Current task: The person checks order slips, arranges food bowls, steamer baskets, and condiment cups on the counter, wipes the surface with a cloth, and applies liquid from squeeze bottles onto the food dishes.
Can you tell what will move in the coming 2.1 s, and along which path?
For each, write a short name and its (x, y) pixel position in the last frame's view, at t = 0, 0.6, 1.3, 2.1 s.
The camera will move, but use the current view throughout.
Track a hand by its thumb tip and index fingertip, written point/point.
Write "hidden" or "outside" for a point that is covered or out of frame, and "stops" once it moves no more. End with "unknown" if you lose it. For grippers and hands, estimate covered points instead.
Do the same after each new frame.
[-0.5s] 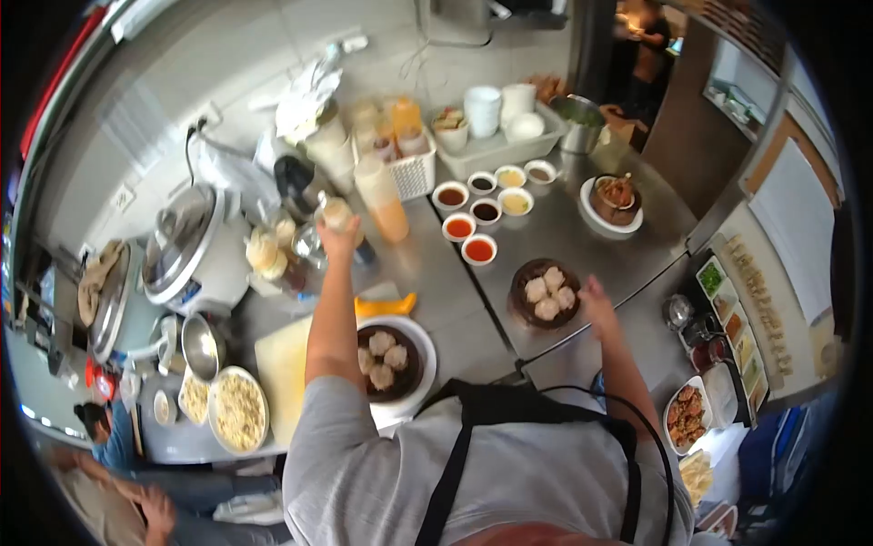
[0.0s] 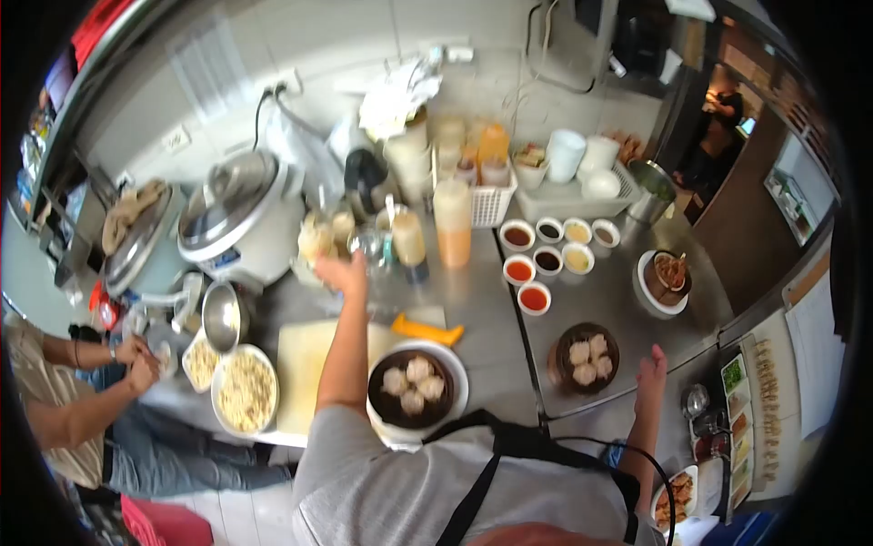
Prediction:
squeeze bottle of pale liquid: (318, 248) (295, 249) (553, 352) (670, 398)
left hand: (357, 251)/(323, 249) (310, 246)/(277, 243) (563, 374)/(544, 330) (536, 367)/(528, 345)
right hand: (645, 362)/(654, 348) (638, 353)/(648, 334) (539, 391)/(577, 326) (650, 394)/(644, 367)

